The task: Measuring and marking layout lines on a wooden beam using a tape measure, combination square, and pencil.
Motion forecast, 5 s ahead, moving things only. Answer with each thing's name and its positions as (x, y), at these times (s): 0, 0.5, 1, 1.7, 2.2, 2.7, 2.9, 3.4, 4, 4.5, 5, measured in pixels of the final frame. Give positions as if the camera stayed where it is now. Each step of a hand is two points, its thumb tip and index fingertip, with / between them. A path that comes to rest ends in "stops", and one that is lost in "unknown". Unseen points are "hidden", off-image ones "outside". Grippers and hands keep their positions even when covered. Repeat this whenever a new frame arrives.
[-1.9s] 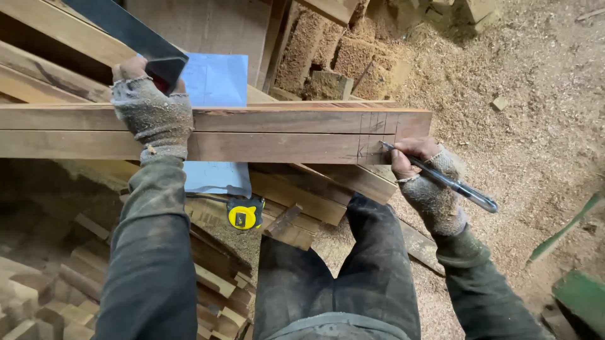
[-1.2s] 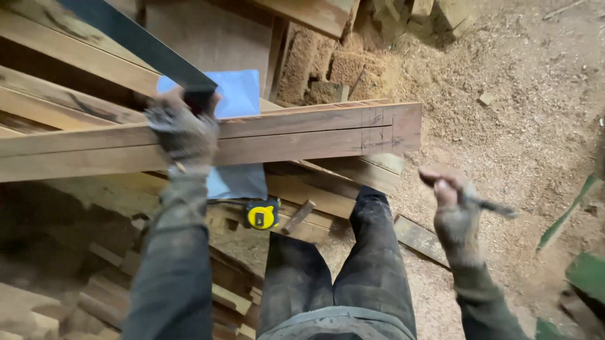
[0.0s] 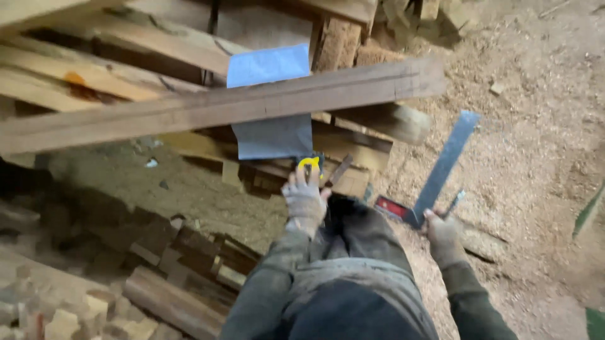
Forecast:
steel try square with red handle: (442, 175) (437, 172) (409, 191) (351, 156) (348, 150) stops
dark marking pen: (451, 207) (438, 202) (403, 218) (342, 171) (326, 169) (368, 146) (431, 110) (433, 100) (433, 97) (437, 94) (438, 95)
yellow and black tape measure: (309, 167) (310, 164) (313, 166) (247, 206) (289, 192) (233, 184) (176, 160) (172, 140) (159, 137) (131, 132) (133, 131)
left hand: (328, 193)/(316, 168) (320, 183)/(308, 159) (319, 177)/(311, 148) (242, 204)/(246, 196) (297, 205)/(293, 187) (247, 176)/(253, 169) (189, 146)/(193, 151) (193, 128)/(185, 131) (186, 118)/(177, 130) (161, 114)/(148, 126) (161, 112)/(148, 126)
right hand: (425, 211)/(425, 211) (414, 201)/(415, 202) (376, 213)/(377, 213) (325, 178)/(322, 184) (300, 190)/(299, 180) (342, 151)/(344, 151) (403, 112)/(396, 119) (398, 95)/(400, 99) stops

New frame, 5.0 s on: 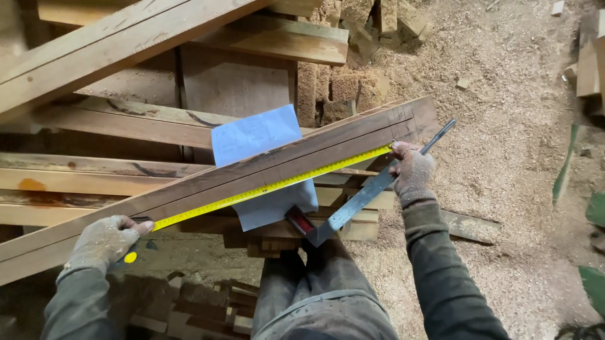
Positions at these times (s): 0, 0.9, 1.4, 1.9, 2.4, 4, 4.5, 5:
dark marking pen: (434, 140) (436, 140) (435, 138) (441, 131) (449, 193) hidden (444, 161) (436, 142)
yellow and black tape measure: (124, 246) (127, 242) (129, 243) (136, 242) (132, 247) (134, 242) stops
right hand: (395, 145)/(398, 146) (397, 144)/(397, 147) (405, 141)/(402, 143) (407, 137)/(401, 138) (421, 194)/(416, 194) unknown

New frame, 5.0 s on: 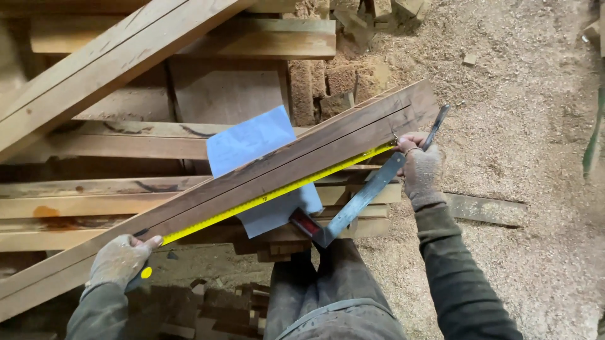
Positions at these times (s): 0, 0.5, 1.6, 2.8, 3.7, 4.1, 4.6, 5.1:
dark marking pen: (433, 131) (431, 125) (312, 176) (310, 165) (309, 166) (339, 167) (366, 197) (389, 138)
right hand: (402, 139)/(402, 140) (397, 134)/(401, 141) (276, 187)/(272, 179) (279, 182)/(277, 178) (278, 181)/(275, 178) (299, 174)/(294, 176) (347, 207)/(343, 209) (364, 148)/(369, 156)

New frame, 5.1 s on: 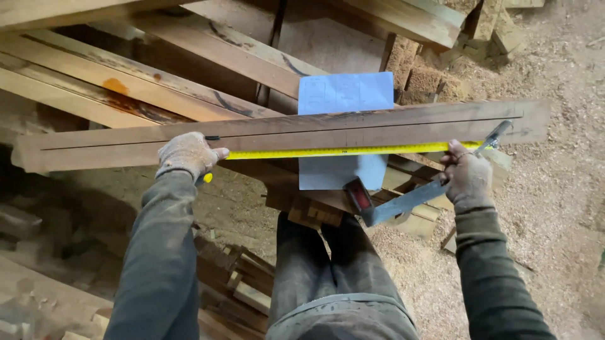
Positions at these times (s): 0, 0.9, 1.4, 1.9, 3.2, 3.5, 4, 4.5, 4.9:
steel try square with red handle: (416, 196) (416, 196) (416, 196) (428, 194) (339, 92) (342, 92) (343, 91) stops
dark marking pen: (490, 140) (477, 181) (430, 198) (394, 212) (370, 158) (375, 159) (377, 158) (415, 179) (387, 146)
yellow and black tape measure: (201, 166) (266, 296) (274, 280) (229, 104) (239, 82) stops
left hand: (233, 156)/(207, 155) (277, 300)/(274, 284) (291, 293)/(281, 257) (252, 118)/(227, 79) (324, 183)/(345, 144) (327, 179)/(348, 140) (330, 177)/(349, 135) (327, 176)/(347, 137) (327, 173)/(347, 135)
right hand: (457, 142)/(457, 151) (445, 185)/(449, 192) (336, 223)/(334, 224) (371, 211)/(367, 220) (343, 164)/(347, 160) (349, 162)/(349, 157) (351, 162)/(349, 156) (393, 162)/(374, 173) (370, 128)/(368, 117)

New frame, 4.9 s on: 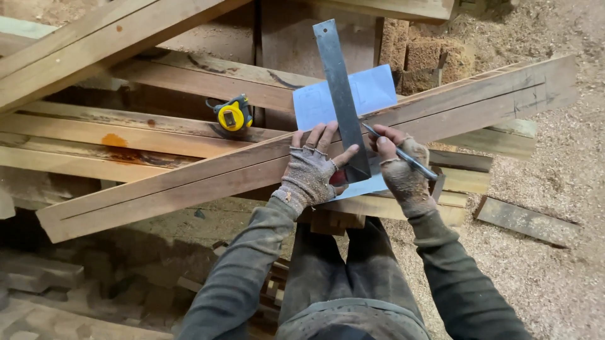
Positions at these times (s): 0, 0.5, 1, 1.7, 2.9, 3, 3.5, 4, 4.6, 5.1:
steel try square with red handle: (342, 99) (340, 101) (342, 99) (337, 103) (337, 111) (321, 121) (188, 94) (193, 98) (200, 98) (205, 102)
dark marking pen: (402, 153) (394, 163) (402, 170) (411, 186) (431, 200) (430, 183) (421, 164) (418, 170) (421, 169) (424, 174)
left hand: (343, 187)/(356, 146) (342, 186)/(356, 144) (342, 186)/(358, 146) (342, 185)/(357, 146) (344, 184)/(344, 166) (333, 183)/(330, 179) (233, 135)/(222, 126) (236, 138)/(221, 128) (241, 139)/(223, 130) (241, 133)/(223, 124)
right hand: (379, 137)/(375, 126) (376, 144)/(368, 135) (380, 156)/(371, 149) (384, 165)/(375, 160) (393, 182)/(386, 173) (399, 171)/(396, 159) (388, 150)/(389, 147) (386, 149)/(386, 148) (387, 148)/(386, 147) (389, 155)/(389, 156)

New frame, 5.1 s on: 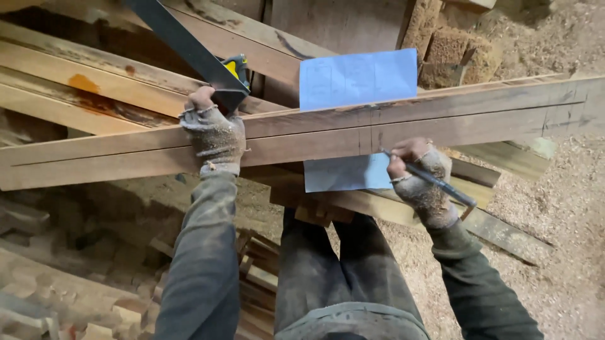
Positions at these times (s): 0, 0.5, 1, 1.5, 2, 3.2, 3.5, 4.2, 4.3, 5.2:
steel try square with red handle: (187, 49) (197, 51) (193, 53) (168, 37) (158, 25) stops
dark marking pen: (430, 178) (401, 170) (405, 178) (436, 198) (462, 214) (477, 246) (476, 240) (413, 173) (412, 167) (409, 156)
small wooden block: hidden hidden hidden (434, 196) (441, 204) (413, 265) (412, 268) (352, 172) (352, 165) (350, 152)
left hand: (231, 97)/(209, 82) (232, 95)/(209, 84) (234, 93)/(210, 86) (237, 91)/(206, 84) (226, 93)/(192, 81) (404, 267)/(406, 258) (396, 267)/(401, 260) (330, 185)/(336, 169) (329, 178)/(336, 162) (329, 167)/(336, 151)
right hand: (396, 151)/(396, 152) (369, 143)/(368, 143) (372, 152)/(372, 154) (389, 212)/(381, 214) (431, 216)/(430, 215) (432, 256)/(424, 228) (429, 251)/(421, 237) (369, 174)/(372, 169) (368, 169)/(370, 165) (369, 161)/(370, 160)

